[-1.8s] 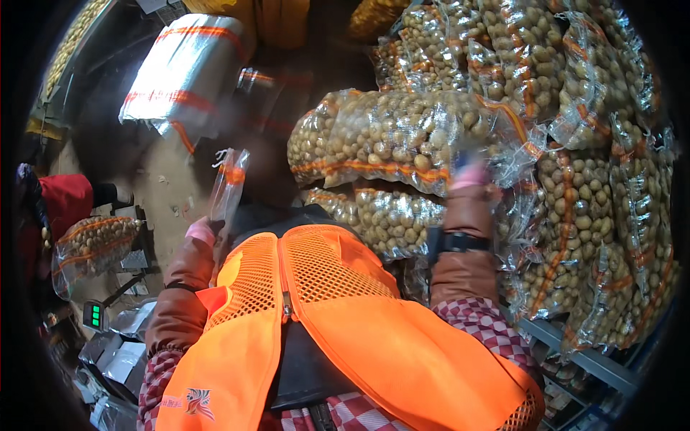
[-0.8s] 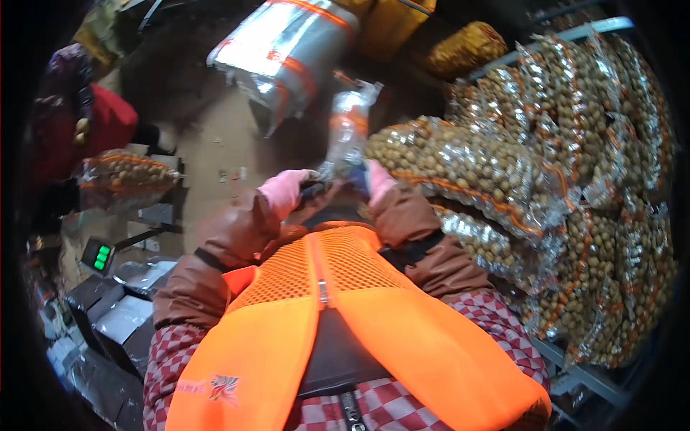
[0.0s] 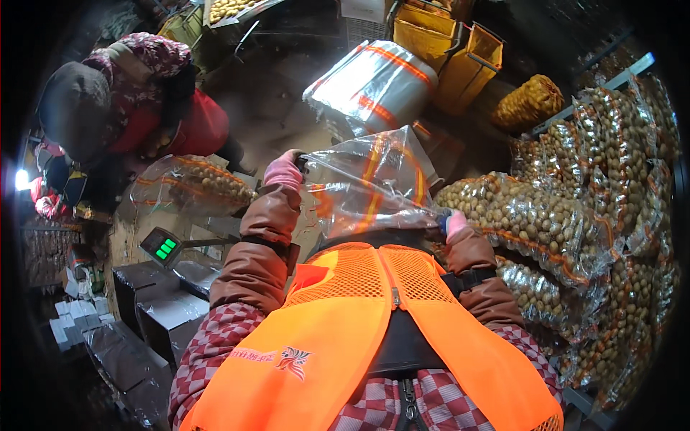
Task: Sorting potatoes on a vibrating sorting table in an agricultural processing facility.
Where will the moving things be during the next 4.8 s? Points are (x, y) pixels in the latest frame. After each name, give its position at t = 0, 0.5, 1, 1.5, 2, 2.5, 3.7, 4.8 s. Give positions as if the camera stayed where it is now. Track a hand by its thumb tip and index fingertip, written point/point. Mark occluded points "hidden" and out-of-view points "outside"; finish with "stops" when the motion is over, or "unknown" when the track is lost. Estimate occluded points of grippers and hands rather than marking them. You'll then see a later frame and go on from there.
clear plastic bag with orange stripes: (372, 185) (351, 188) (281, 191) (251, 149) (238, 129) (213, 94) (231, 82) (207, 72)
left hand: (304, 162)/(306, 154) (292, 187)/(291, 185) (229, 206)/(226, 208) (197, 174)/(195, 175) (193, 141)/(190, 150) (181, 101)/(183, 103) (229, 106)/(230, 109) (202, 89)/(204, 93)
right hand: (432, 213)/(429, 209) (399, 195)/(397, 194) (326, 171)/(326, 171) (291, 123)/(288, 126) (275, 107)/(274, 108) (235, 84)/(233, 84) (275, 64)/(275, 67) (247, 56)/(249, 63)

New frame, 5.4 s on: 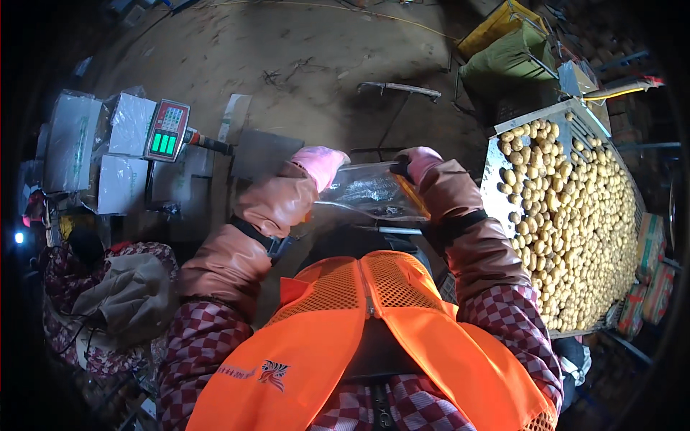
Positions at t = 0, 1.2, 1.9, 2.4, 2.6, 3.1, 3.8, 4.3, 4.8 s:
clear plastic bag with orange stripes: (367, 192) (401, 133) (401, 126) (396, 127) (398, 129) (400, 148) (407, 169) stops
left hand: (329, 174)/(339, 167) (356, 101)/(353, 102) (357, 102)/(355, 102) (345, 121)/(343, 125) (347, 135)/(346, 135) (374, 189)/(370, 187) (384, 223)/(379, 222) (383, 228)/(379, 228) (384, 224)/(385, 220)
right hand: (392, 167)/(396, 164) (432, 112)/(431, 107) (433, 111)/(431, 106) (441, 107)/(439, 95) (414, 136)/(407, 117) (413, 207)/(411, 191) (426, 230)/(425, 217) (428, 229)/(427, 220) (430, 231)/(427, 223)

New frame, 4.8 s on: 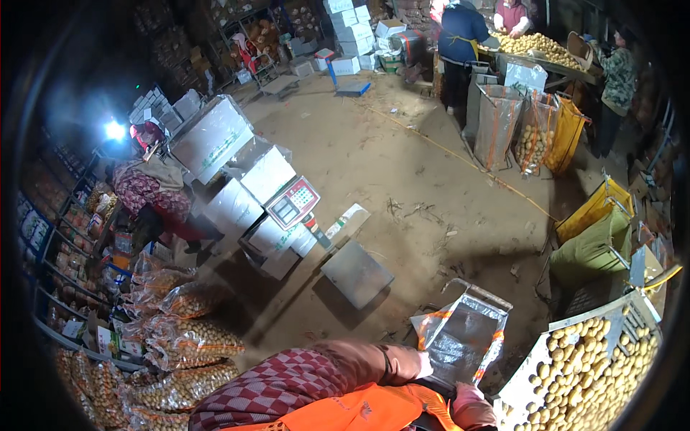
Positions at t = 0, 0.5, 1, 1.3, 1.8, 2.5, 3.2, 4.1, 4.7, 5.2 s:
clear plastic bag with orange stripes: (464, 336) (463, 338) (465, 331) (476, 316) (495, 332) (522, 361) (537, 382) (561, 391) stops
metal bag-holder stand: (461, 338) (461, 338) (461, 338) (461, 338) (463, 338) (490, 352) (512, 370) (555, 390) stops
left hand: (420, 375)/(423, 373) (422, 372)/(425, 369) (426, 381)/(445, 365) (432, 374)/(449, 348) (480, 284)/(485, 269) (514, 296)/(515, 294) (522, 310)/(526, 298) (529, 307)/(534, 300) (541, 402)/(555, 404) (566, 398)/(570, 396)
right hand: (454, 395)/(455, 389) (457, 392)/(460, 384) (455, 387)/(466, 365) (448, 387)/(455, 362) (447, 387)/(441, 384) (446, 393)/(443, 394) (462, 391)/(455, 391) (470, 422)/(471, 421) outside/(516, 419) outside

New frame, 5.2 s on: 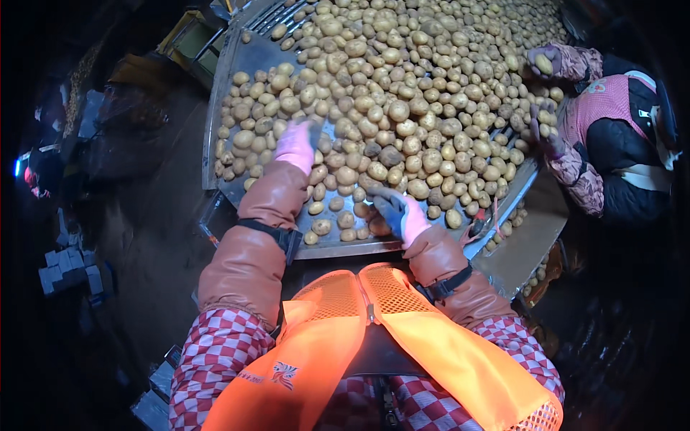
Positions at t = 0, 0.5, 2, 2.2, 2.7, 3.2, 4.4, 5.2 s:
potato: hidden hidden (488, 189) (537, 244) hidden hidden hidden hidden
potato: hidden hidden hidden hidden hidden (375, 185) (359, 183) hidden
left hand: (313, 130)/(317, 120) (319, 185)/(320, 159) (311, 198)/(308, 183) (333, 204)/(335, 188) (305, 165)/(298, 148) (372, 178)/(375, 179) (357, 175)/(368, 180) (357, 175)/(350, 182)
right hand: (372, 207)/(369, 191) (439, 172)/(442, 167) (498, 182)/(498, 168) (545, 234)/(543, 228) (382, 177)/(388, 155) (365, 200)/(363, 179) (364, 169)/(345, 181) (350, 175)/(348, 173)

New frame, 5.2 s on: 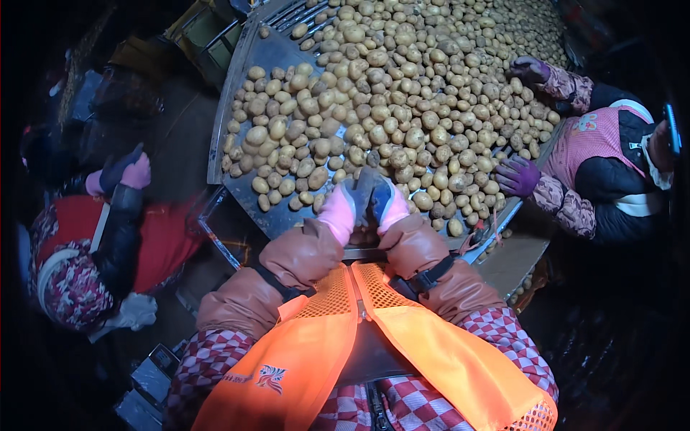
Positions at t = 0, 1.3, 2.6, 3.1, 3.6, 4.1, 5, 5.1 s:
potato: hidden hidden (356, 197) (369, 217) (439, 256) hidden hidden hidden
potato: hidden hidden hidden (359, 191) (446, 230) hidden hidden hidden
left hand: (367, 181)/(357, 187) (320, 176)/(320, 164) (242, 128)/(245, 125) (330, 158)/(347, 150) (313, 190)/(317, 171) (383, 198)/(397, 181) (307, 200)/(313, 177) (308, 200)/(314, 177)
right hand: (363, 182)/(359, 179) (363, 175)/(351, 180) (375, 185)/(358, 169) (377, 190)/(354, 188) (455, 235)/(443, 214) (481, 241)/(471, 227) (505, 240)/(489, 224) (519, 252)/(504, 234)

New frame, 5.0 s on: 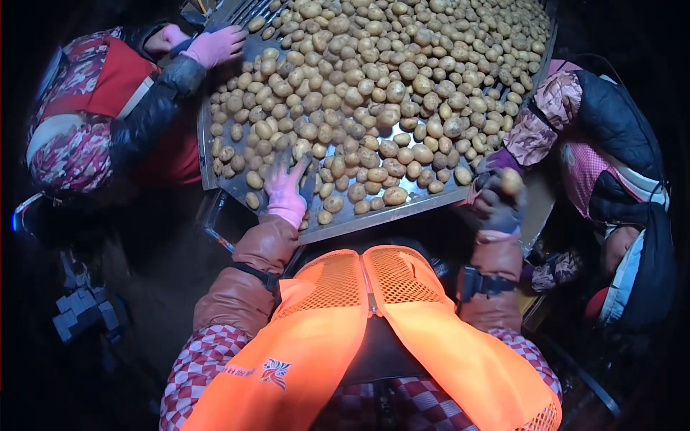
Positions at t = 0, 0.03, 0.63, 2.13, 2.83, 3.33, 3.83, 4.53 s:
left hand: (305, 181)/(305, 157) (305, 180)/(306, 156) (365, 163)/(365, 163) (367, 169)/(370, 143) (325, 152)/(325, 133) (318, 171)/(323, 156) (325, 123)/(322, 103) (296, 174)/(285, 153)
right hand: (513, 179)/(493, 165) (531, 191)/(511, 174) (448, 157)/(453, 144) (519, 175)/(502, 156) (431, 163)/(420, 153) (435, 167)/(425, 159) (354, 194)/(351, 164) (397, 172)/(397, 158)

